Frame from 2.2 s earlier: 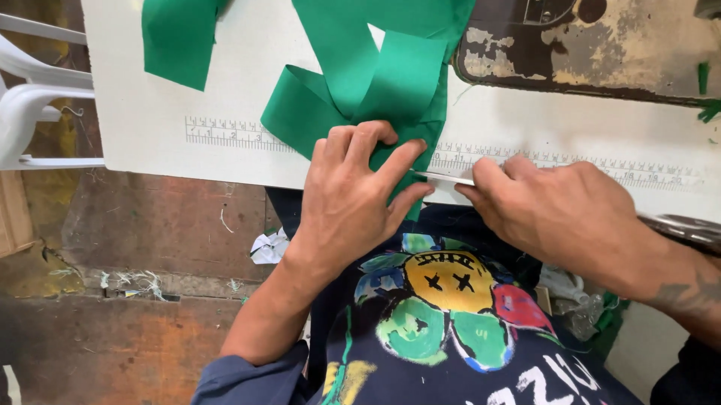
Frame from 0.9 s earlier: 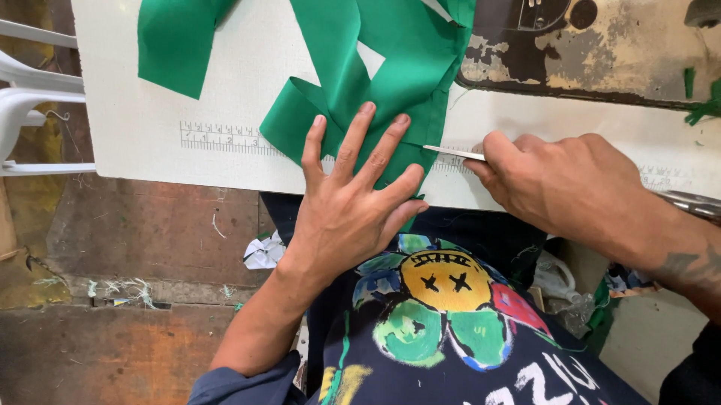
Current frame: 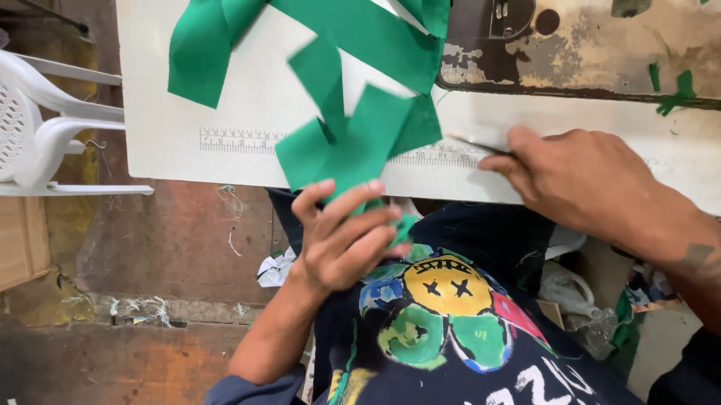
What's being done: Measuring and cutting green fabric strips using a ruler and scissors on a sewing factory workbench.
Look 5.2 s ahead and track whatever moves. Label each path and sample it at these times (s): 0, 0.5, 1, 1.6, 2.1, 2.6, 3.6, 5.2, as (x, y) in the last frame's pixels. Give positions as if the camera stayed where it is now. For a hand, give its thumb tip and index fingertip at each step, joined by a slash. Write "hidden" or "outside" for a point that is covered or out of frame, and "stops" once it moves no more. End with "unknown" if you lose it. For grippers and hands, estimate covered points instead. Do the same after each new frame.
metal thread snips: (490, 149) (445, 180) (525, 149) (472, 165) (507, 170) (477, 145) (577, 131) (566, 133)
chain of stitched green fabric strips: (400, 39) (419, 31) (433, 44) (427, 59) (425, 55) (428, 52) (431, 25) (431, 25)
green fabric strip: (344, 146) (217, 44) hidden hidden hidden hidden hidden hidden
green fabric strip: (415, 124) (364, 173) (332, 143) (321, 148) (322, 160) hidden hidden hidden
green fabric strip: (355, 28) (360, 36) (366, 29) (349, 46) (348, 56) (332, 116) (305, 44) (307, 124)
left hand: (412, 251)/(389, 236) outside (469, 162)/(454, 103) (461, 189)/(453, 130) (459, 179)/(443, 146) (455, 177)/(449, 159) outside (285, 46)/(272, 35)
right hand: (490, 170)/(528, 160) (452, 199)/(432, 148) (539, 171)/(573, 154) (485, 178)/(528, 171) (508, 190)/(543, 183) (488, 162)/(529, 153) (579, 154)/(610, 156) (567, 150)/(601, 148)

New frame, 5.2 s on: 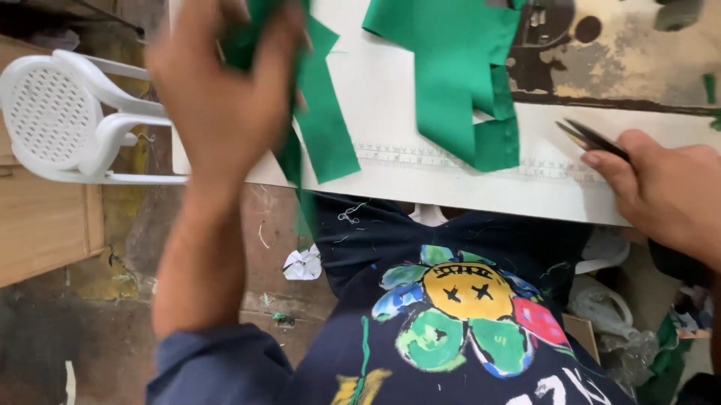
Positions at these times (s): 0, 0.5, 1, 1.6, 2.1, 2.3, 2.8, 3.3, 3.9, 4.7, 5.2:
metal thread snips: (595, 141) (603, 173) (513, 177) (510, 180) (540, 172) (504, 166) (550, 168) (594, 133) (559, 192) (513, 179) (548, 130)
chain of stitched green fabric strips: (462, 73) (462, 75) (466, 83) (463, 88) (453, 92) (453, 87) (471, 48) (471, 48) (472, 74) (463, 75) (474, 59)
left hand: (300, 60)/(287, 51) (487, 192)/(496, 132) (496, 211)/(488, 153) (489, 201)/(490, 144) (458, 183)/(470, 182) (457, 182)/(470, 181) (398, 333)/(388, 301) outside (505, 212)/(496, 134) (494, 211)/(496, 129) (495, 208)/(512, 151)
right hand: (595, 159)/(633, 158) (596, 188)/(631, 196) (527, 193)/(564, 176) (517, 194)/(565, 180) (549, 190)/(593, 180) (513, 185)/(560, 176) (553, 195)/(582, 178) (599, 155)/(629, 169) (571, 209)/(599, 204) (523, 194)/(565, 171) (530, 153)/(507, 93)

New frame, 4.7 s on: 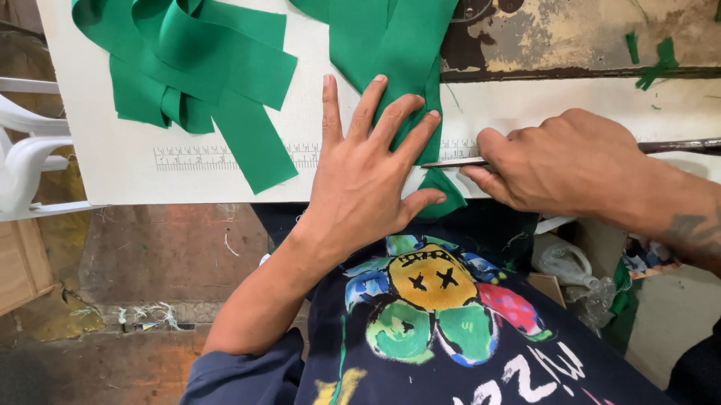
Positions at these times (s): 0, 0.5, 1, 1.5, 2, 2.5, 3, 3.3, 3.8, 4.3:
metal thread snips: (462, 163) (487, 112) (423, 213) (530, 137) (457, 171) (438, 178) (451, 182) (441, 154) (436, 191) (470, 182)
chain of stitched green fabric strips: (394, 62) (404, 42) (393, 65) (378, 68) (365, 80) (360, 84) (363, 77) (366, 58) (366, 75) (373, 58)
left hand: (444, 202)/(434, 117) (446, 197)/(453, 138) outside/(74, 28) (436, 186)/(423, 107) (435, 208)/(415, 128) (431, 207)/(417, 126) (422, 214)/(401, 145) (404, 217)/(387, 218) outside (437, 156)/(425, 66)
right hand: (473, 178)/(511, 150) (472, 138)/(443, 76) (420, 235)/(405, 176) (545, 161)/(554, 185) (470, 187)/(504, 158) (450, 189)/(484, 165) (459, 200)/(417, 143) (436, 185)/(400, 112) (426, 215)/(402, 141) (483, 185)/(475, 156)

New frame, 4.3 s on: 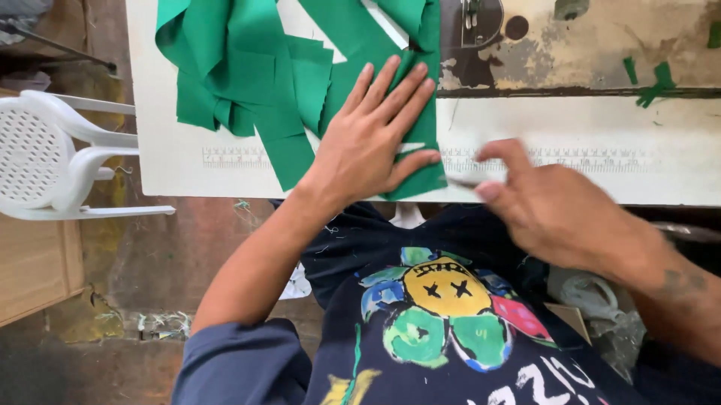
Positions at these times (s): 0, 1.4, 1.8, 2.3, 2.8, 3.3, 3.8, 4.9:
metal thread snips: (473, 183) (465, 166) (486, 172) (486, 145) (474, 151) (473, 139) (460, 236) (461, 176)
chain of stitched green fabric strips: (389, 73) (418, 89) (415, 83) (406, 78) (408, 76) (402, 53) (412, 100) (396, 80)
left hand: (443, 159)/(433, 80) (445, 206)/(456, 101) (447, 216)/(452, 109) (442, 206)/(460, 152) (446, 204)/(461, 149) (402, 183)/(399, 188) outside (464, 202)/(447, 102)
right hand: (484, 183)/(479, 162) (477, 181)/(515, 158) (494, 187)/(525, 173) (498, 160)/(534, 134) (480, 164)/(527, 147) (477, 152)/(444, 109) (465, 245)/(440, 188) (466, 192)/(506, 178)

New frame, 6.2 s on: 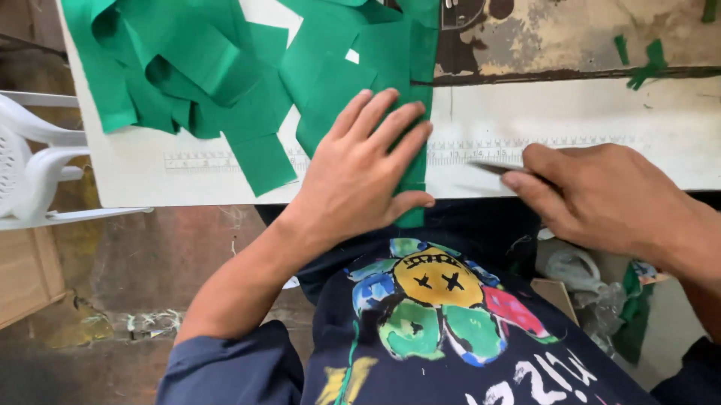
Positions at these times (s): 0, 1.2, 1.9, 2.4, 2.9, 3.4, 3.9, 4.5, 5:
metal thread snips: (505, 170) (438, 183) (499, 170) (454, 175) (452, 141) (469, 168) (529, 143) (459, 137) (448, 125)
chain of stitched green fabric strips: (372, 73) (361, 71) (381, 64) (385, 70) (378, 60) (388, 49) (380, 44) (379, 53) (381, 44)
left hand: (434, 206)/(428, 125) (303, 184)/(292, 172) (448, 205)/(448, 122) (455, 202)/(457, 117) (426, 208)/(406, 184) (243, 46)/(214, 31) (453, 162)/(449, 93) (438, 173)/(435, 99) (389, 193)/(389, 178)
right hand: (515, 190)/(535, 183) (439, 199)/(419, 149) (508, 192)/(536, 179) (465, 192)/(507, 180) (463, 160)/(435, 103) (474, 187)/(454, 112) (526, 158)/(566, 167) (464, 151)/(510, 137) (445, 149)/(426, 89)

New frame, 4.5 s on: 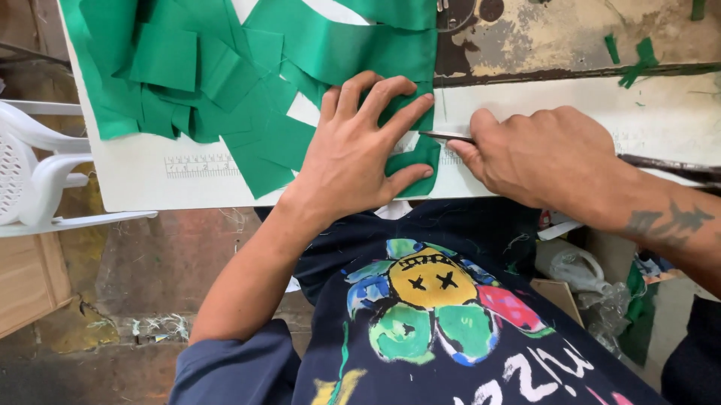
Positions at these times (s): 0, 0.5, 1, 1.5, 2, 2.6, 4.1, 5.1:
metal thread snips: (453, 137) (440, 125) (458, 205) (439, 211) (424, 228) (479, 205) (461, 144) (706, 141)
chain of stitched green fabric strips: (372, 56) (374, 48) (389, 98) (381, 89) (374, 55) (385, 69) (377, 78) (389, 55)
bunch of loose green fabric strips: (180, 73) (180, 73) (131, 59) (81, 44) (661, 41) (672, 56) stops
left hand: (432, 172)/(426, 100) (381, 192)/(381, 177) unknown
right hand: (458, 151)/(503, 136) (438, 148)/(419, 91) (441, 224)/(427, 175) (424, 228)/(407, 168) (415, 240)/(420, 199) (496, 211)/(480, 184) (471, 165)/(512, 146) (686, 155)/(656, 200)

